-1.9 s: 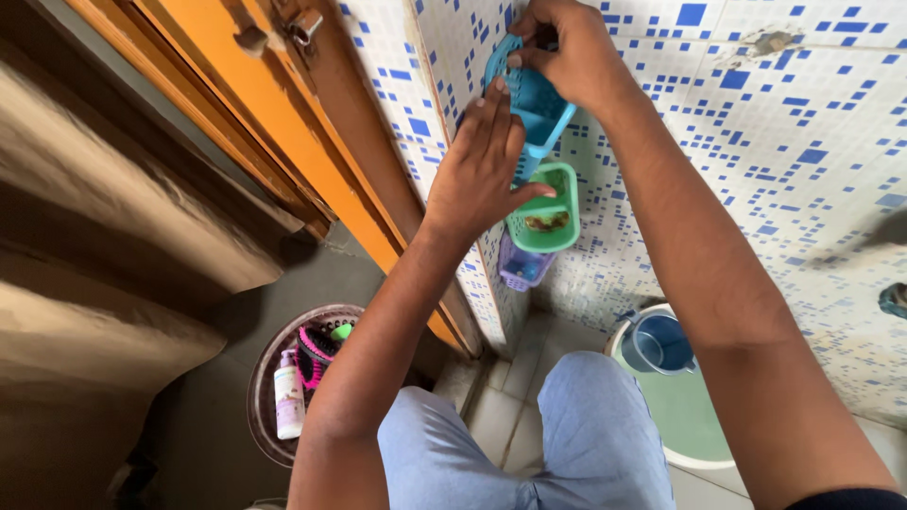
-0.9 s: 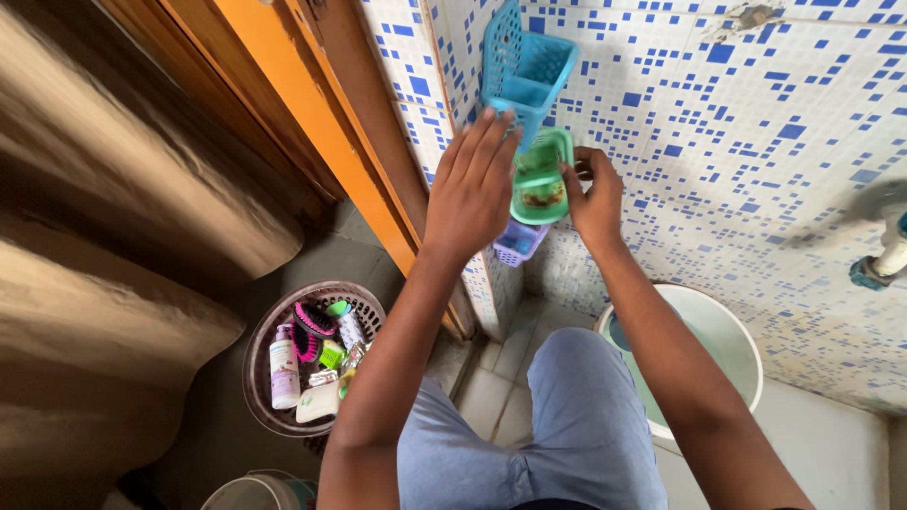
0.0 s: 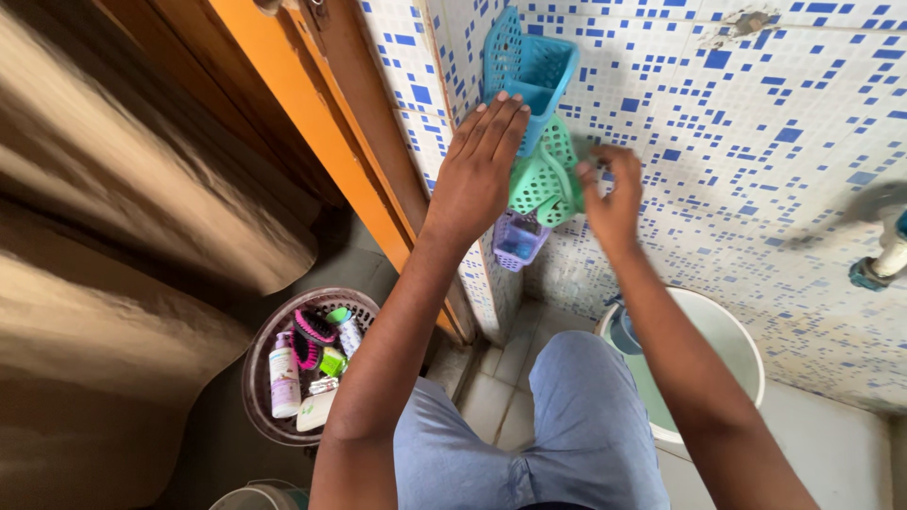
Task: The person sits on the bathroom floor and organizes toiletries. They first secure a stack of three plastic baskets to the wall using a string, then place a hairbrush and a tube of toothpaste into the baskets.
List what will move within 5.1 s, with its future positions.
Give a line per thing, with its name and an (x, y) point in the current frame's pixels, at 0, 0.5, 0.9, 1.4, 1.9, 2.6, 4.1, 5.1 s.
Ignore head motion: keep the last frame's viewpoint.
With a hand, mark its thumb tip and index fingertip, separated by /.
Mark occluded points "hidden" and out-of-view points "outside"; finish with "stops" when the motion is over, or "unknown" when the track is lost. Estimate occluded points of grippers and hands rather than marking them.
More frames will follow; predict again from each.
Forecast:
pink and black oval brush: (306, 350) (306, 350) (306, 350) (306, 350) (306, 350) (306, 350) (299, 339) (534, 273)
left hand: (501, 152)/(521, 108) (499, 161)/(520, 116) (493, 180)/(511, 130) (422, 317)/(411, 287) (256, 437)/(249, 424) (301, 364)/(296, 359) (290, 360)/(293, 361) (505, 300)/(492, 287)
right hand: (579, 166)/(593, 152) (541, 196)/(563, 185) (536, 199)/(562, 182) (494, 254)/(452, 257) (351, 305)/(334, 315) (336, 360)/(336, 361) (317, 336)/(314, 338) (582, 287)/(574, 259)

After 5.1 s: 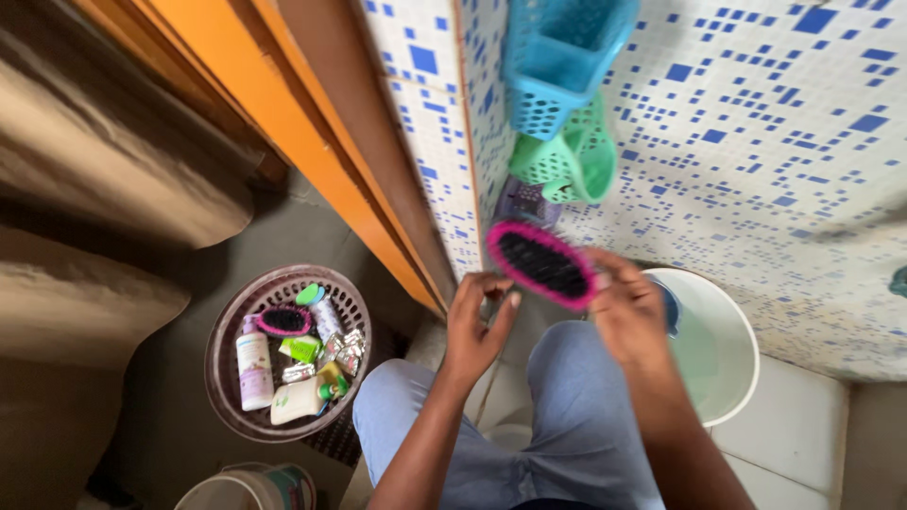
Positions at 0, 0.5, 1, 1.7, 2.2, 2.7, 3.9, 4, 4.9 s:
pink and black oval brush: (541, 264) (650, 164) (600, 134) (578, 137) stops
left hand: (517, 300)/(503, 285) (559, 204)/(529, 151) (559, 188)/(532, 142) (558, 187)/(532, 142) (546, 200)/(514, 164) (435, 296)/(423, 282) (276, 333)/(278, 324) (274, 330)/(276, 322) (281, 312)/(279, 314)
right hand: (601, 288)/(593, 255) (715, 190)/(704, 171) (647, 119)/(635, 119) (606, 132)/(606, 125) (630, 164)/(617, 164) (517, 277)/(460, 294) (349, 329)/(339, 331) (351, 331)/(341, 332) (366, 318)/(358, 317)

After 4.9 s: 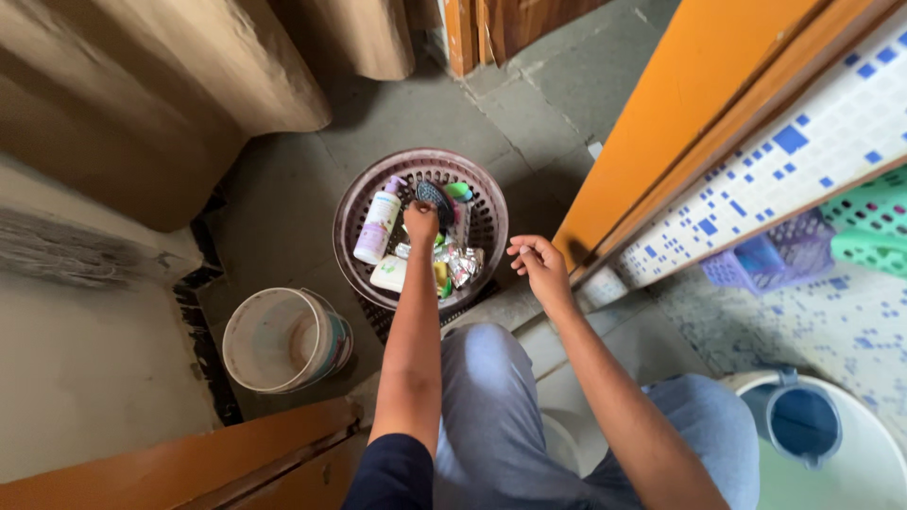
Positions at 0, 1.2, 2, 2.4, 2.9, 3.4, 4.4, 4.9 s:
pink and black oval brush: (434, 203) (502, 238) (788, 338) outside outside outside outside outside
left hand: (435, 195)/(432, 195) (451, 228)/(454, 225) (701, 289)/(716, 282) (824, 272)/(865, 223) (831, 248)/(869, 189) (831, 244)/(869, 193) (774, 273)/(800, 232) (692, 277)/(704, 242)
right hand: (521, 249)/(513, 243) (576, 275)/(567, 267) (840, 374)/(836, 356) outside outside outside (883, 286)/(863, 292) (834, 303)/(831, 296)

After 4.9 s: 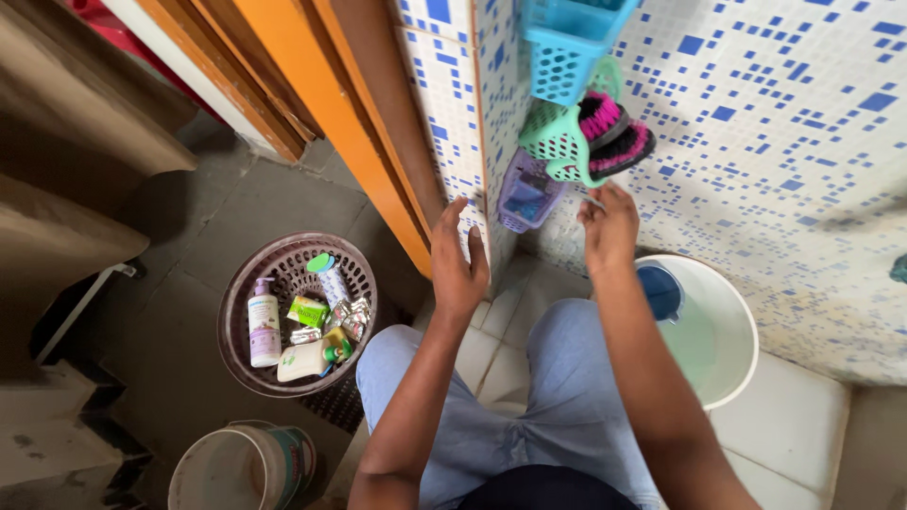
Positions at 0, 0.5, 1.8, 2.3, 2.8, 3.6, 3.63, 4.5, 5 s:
left hand: (473, 230)/(460, 201) (431, 237)/(410, 211) (441, 215)/(429, 188) (539, 138)/(564, 80) (514, 104)/(563, 38) (501, 131)/(547, 51) (500, 131)/(549, 52) (501, 164)/(526, 99) (505, 169)/(528, 99)
right hand: (606, 188)/(604, 183) (550, 200)/(509, 207) (546, 149)/(582, 120) (545, 132)/(605, 52) (567, 182)/(613, 137) (561, 172)/(605, 125) (560, 174)/(605, 127) (599, 196)/(647, 173) (554, 156)/(634, 52)

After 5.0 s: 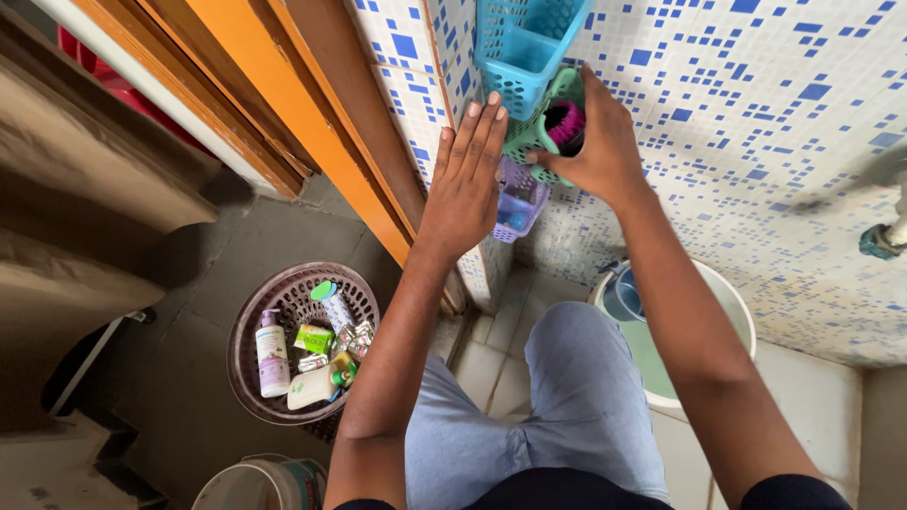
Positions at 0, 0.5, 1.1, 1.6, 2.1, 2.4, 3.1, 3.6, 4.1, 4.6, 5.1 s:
left hand: (486, 176)/(498, 111) (485, 173)/(497, 111) (494, 174)/(495, 111) (490, 199)/(483, 142) (457, 262)/(429, 219) (436, 284)/(409, 250) (310, 376)/(299, 356) (316, 402)/(310, 382) (333, 378)/(333, 358) (299, 364)/(287, 352) (286, 375)/(253, 378)
right hand: (531, 161)/(591, 64) (540, 160)/(576, 66) (531, 163)/(579, 65) (657, 137)/(600, 110) (548, 192)/(511, 171) (443, 229)/(485, 177) (370, 344)/(366, 323) (376, 353)/(368, 348) (380, 339)/(375, 327) (380, 325)/(375, 309) (342, 349)/(334, 338)

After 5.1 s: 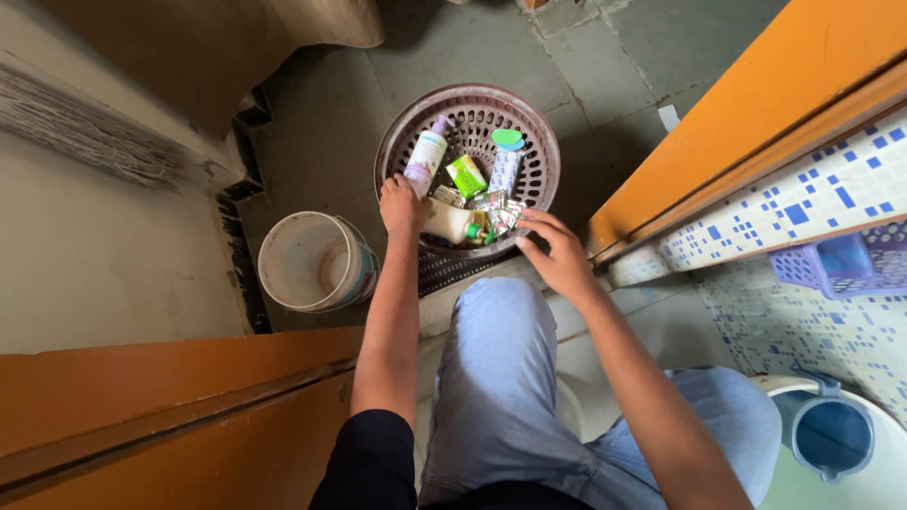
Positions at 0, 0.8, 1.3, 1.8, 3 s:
white and lilac pump bottle: (425, 160) (558, 194) (615, 280) (606, 272) (755, 353)
left hand: (425, 200)/(398, 177) (553, 263)/(539, 233) (612, 217)/(634, 214) (611, 217)/(625, 219) (815, 373)/(846, 360)
right hand: (520, 241)/(520, 223) (566, 218)/(571, 185) (609, 295)/(600, 267) (586, 291)/(609, 254) (690, 360)/(768, 327)

